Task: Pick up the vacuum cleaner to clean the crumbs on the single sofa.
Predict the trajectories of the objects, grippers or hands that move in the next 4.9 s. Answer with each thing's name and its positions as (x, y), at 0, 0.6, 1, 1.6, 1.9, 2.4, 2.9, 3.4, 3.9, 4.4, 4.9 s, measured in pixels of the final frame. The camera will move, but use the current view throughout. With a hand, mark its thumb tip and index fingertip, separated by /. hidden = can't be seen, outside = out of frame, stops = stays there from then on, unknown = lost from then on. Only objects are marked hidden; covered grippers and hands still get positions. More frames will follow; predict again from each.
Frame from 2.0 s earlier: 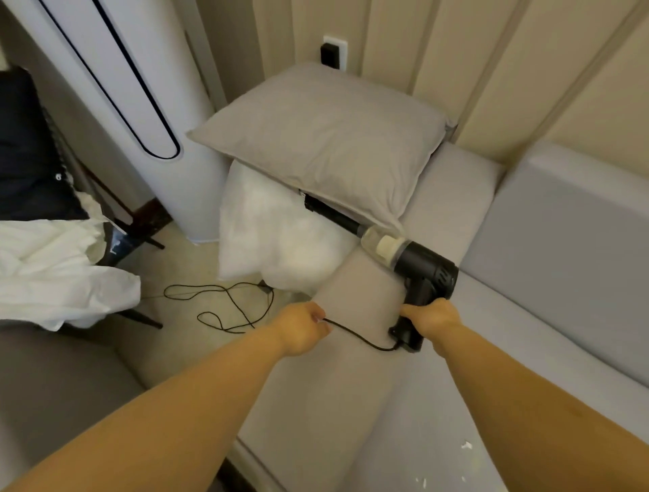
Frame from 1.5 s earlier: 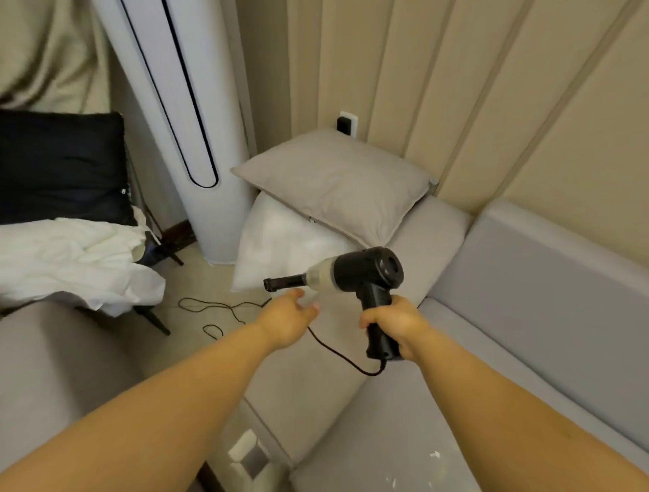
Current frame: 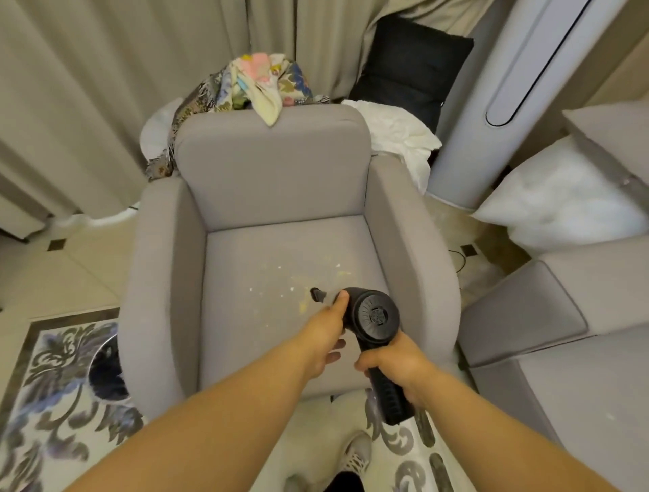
black handheld vacuum cleaner: (368, 317) (399, 275) (387, 257) (371, 242) (371, 236) (377, 224) (374, 215) (387, 219) (391, 208) (369, 203) (360, 206)
left hand: (344, 291)/(349, 313) (384, 257)/(383, 274) (379, 248)/(374, 259) (363, 233)/(357, 243) (364, 228)/(358, 236) (369, 216)/(360, 227) (368, 212)/(360, 217) (381, 216)/(371, 219) (383, 204)/(375, 206) (361, 199)/(355, 203) (353, 201)/(346, 207)
right hand: (357, 372)/(359, 352) (381, 316)/(392, 297) (371, 288)/(382, 277) (354, 276)/(364, 263) (352, 266)/(365, 253) (358, 250)/(370, 242) (359, 244)/(368, 233) (371, 249)/(378, 242) (375, 234)/(382, 229) (358, 236)/(363, 224) (351, 240)/(357, 224)

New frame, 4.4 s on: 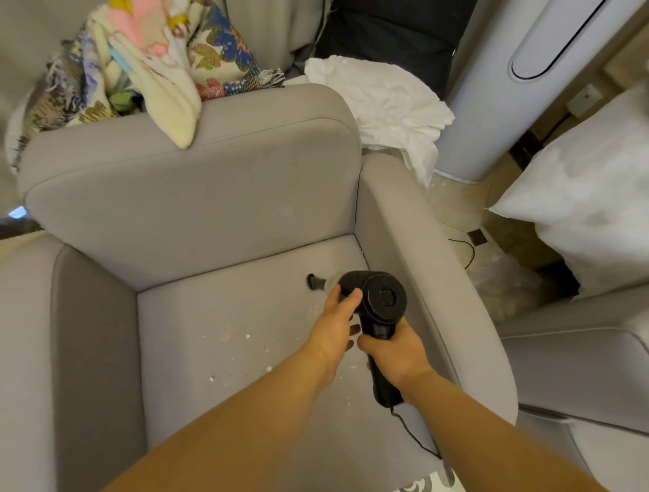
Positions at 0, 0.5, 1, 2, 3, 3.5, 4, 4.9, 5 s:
black handheld vacuum cleaner: (375, 299) (363, 306) (316, 339) (321, 355) (347, 378) (338, 373) (384, 391) (381, 427) (371, 426)
left hand: (361, 290)/(349, 279) (347, 295)/(335, 287) (296, 326)/(287, 315) (299, 344)/(289, 327) (327, 368)/(317, 352) (317, 363)/(308, 351) (366, 377)/(354, 360) (363, 420)/(347, 394) (353, 423)/(337, 396)
right hand: (359, 343)/(366, 319) (349, 351)/(356, 324) (303, 392)/(308, 362) (303, 408)/(312, 379) (326, 430)/(336, 393) (317, 426)/(328, 391) (357, 435)/(372, 407) (358, 475)/(368, 446) (350, 480)/(359, 443)

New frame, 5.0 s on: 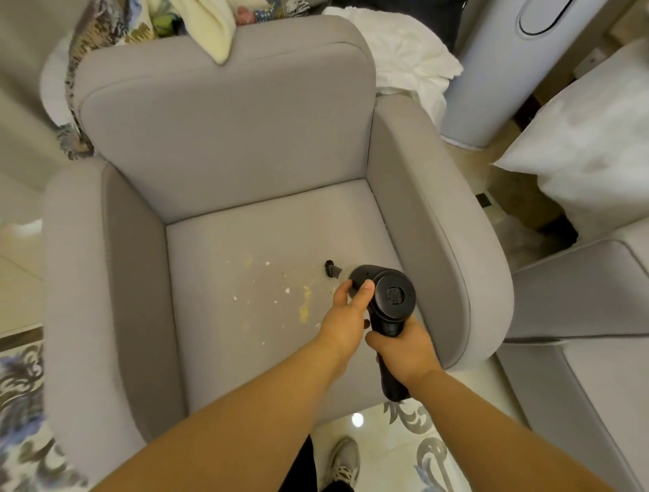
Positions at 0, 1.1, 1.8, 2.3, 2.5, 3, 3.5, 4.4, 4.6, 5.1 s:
black handheld vacuum cleaner: (385, 295) (421, 331) (402, 341) (393, 325) (382, 333) (452, 367) (446, 389) (387, 417) (386, 407) (420, 444)
left hand: (372, 282)/(356, 275) (405, 320)/(384, 309) (389, 334)/(370, 323) (374, 327)/(358, 312) (362, 332)/(356, 317) (437, 362)/(416, 341) (432, 389)/(409, 362) (366, 418)/(357, 391) (366, 410)/(358, 384) (399, 446)/(387, 409)
right hand: (367, 340)/(374, 315) (399, 374)/(408, 348) (383, 388)/(389, 358) (374, 370)/(380, 343) (368, 380)/(373, 350) (428, 411)/(438, 385) (420, 437)/(430, 410) (357, 461)/(375, 431) (354, 448)/(370, 418) (382, 481)/(401, 465)

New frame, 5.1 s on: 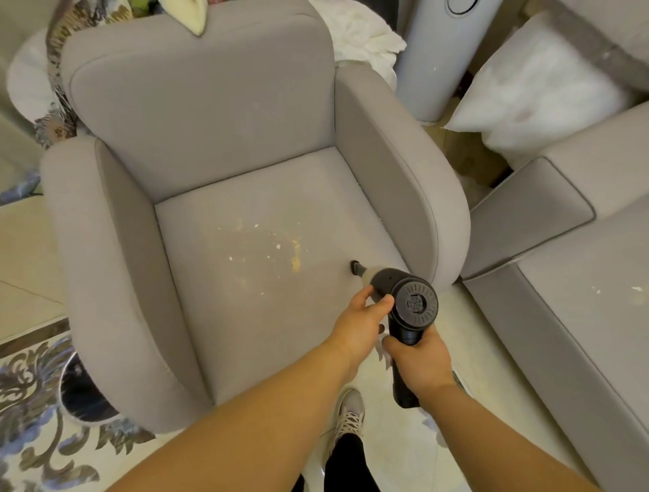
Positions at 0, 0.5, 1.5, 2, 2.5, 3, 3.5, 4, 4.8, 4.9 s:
black handheld vacuum cleaner: (408, 300) (417, 335) (353, 294) (345, 281) (338, 276) (320, 265) (321, 247) (319, 237) (314, 222) (315, 216)
left hand: (391, 295)/(379, 282) (402, 329)/(388, 313) (340, 285)/(325, 280) (328, 272)/(316, 269) (320, 268)/(310, 264) (305, 259)/(295, 257) (310, 237)/(296, 240) (312, 226)/(293, 227) (311, 211)/(287, 219) (310, 207)/(288, 213)
right hand: (382, 342)/(396, 325) (387, 374)/(400, 353) (333, 336)/(343, 310) (324, 321)/(337, 296) (319, 317)/(331, 294) (304, 306)/(314, 284) (305, 284)/(315, 259) (303, 275)/(317, 250) (310, 266)/(312, 243) (311, 258)/(314, 235)

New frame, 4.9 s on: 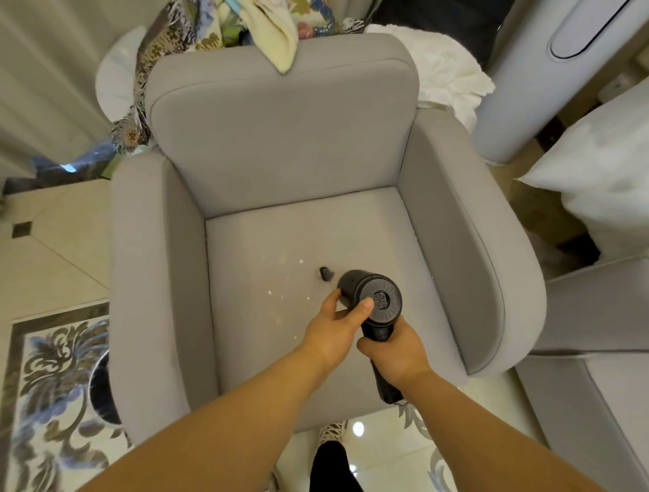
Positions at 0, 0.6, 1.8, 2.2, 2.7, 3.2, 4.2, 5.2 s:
black handheld vacuum cleaner: (372, 298) (366, 272) (335, 286) (342, 264) (325, 259) (316, 269) (304, 262) (297, 251)
left hand: (372, 298)/(342, 286) (365, 268)/(339, 263) (332, 283)/(309, 275) (337, 264)/(314, 256) (321, 258)/(297, 254) (312, 268)/(289, 266) (300, 259)/(278, 261) (293, 246)/(270, 250)
right hand: (359, 343)/(366, 316) (356, 315)/(361, 289) (322, 326)/(330, 297) (331, 306)/(337, 279) (320, 301)/(322, 272) (314, 312)/(314, 285) (306, 305)/(304, 279) (303, 294)/(301, 275)

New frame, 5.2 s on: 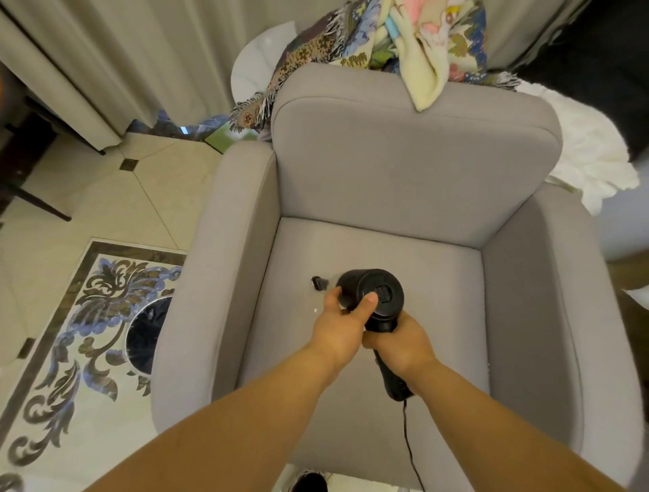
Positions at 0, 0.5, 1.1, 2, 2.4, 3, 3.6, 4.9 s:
black handheld vacuum cleaner: (373, 295) (403, 259) (362, 264) (391, 278) (375, 311) (366, 354) (341, 399) (340, 417)
left hand: (374, 293)/(344, 282) (401, 255)/(375, 244) (361, 259)/(340, 253) (387, 276)/(364, 255) (370, 310)/(348, 283) (362, 360)/(336, 325) (337, 412)/(309, 368) (335, 434)/(314, 387)
right hand: (362, 341)/(366, 320) (381, 294)/(392, 273) (350, 307)/(354, 284) (371, 322)/(382, 299) (354, 356)/(365, 329) (345, 403)/(354, 374) (324, 455)/(331, 423) (317, 465)/(331, 427)

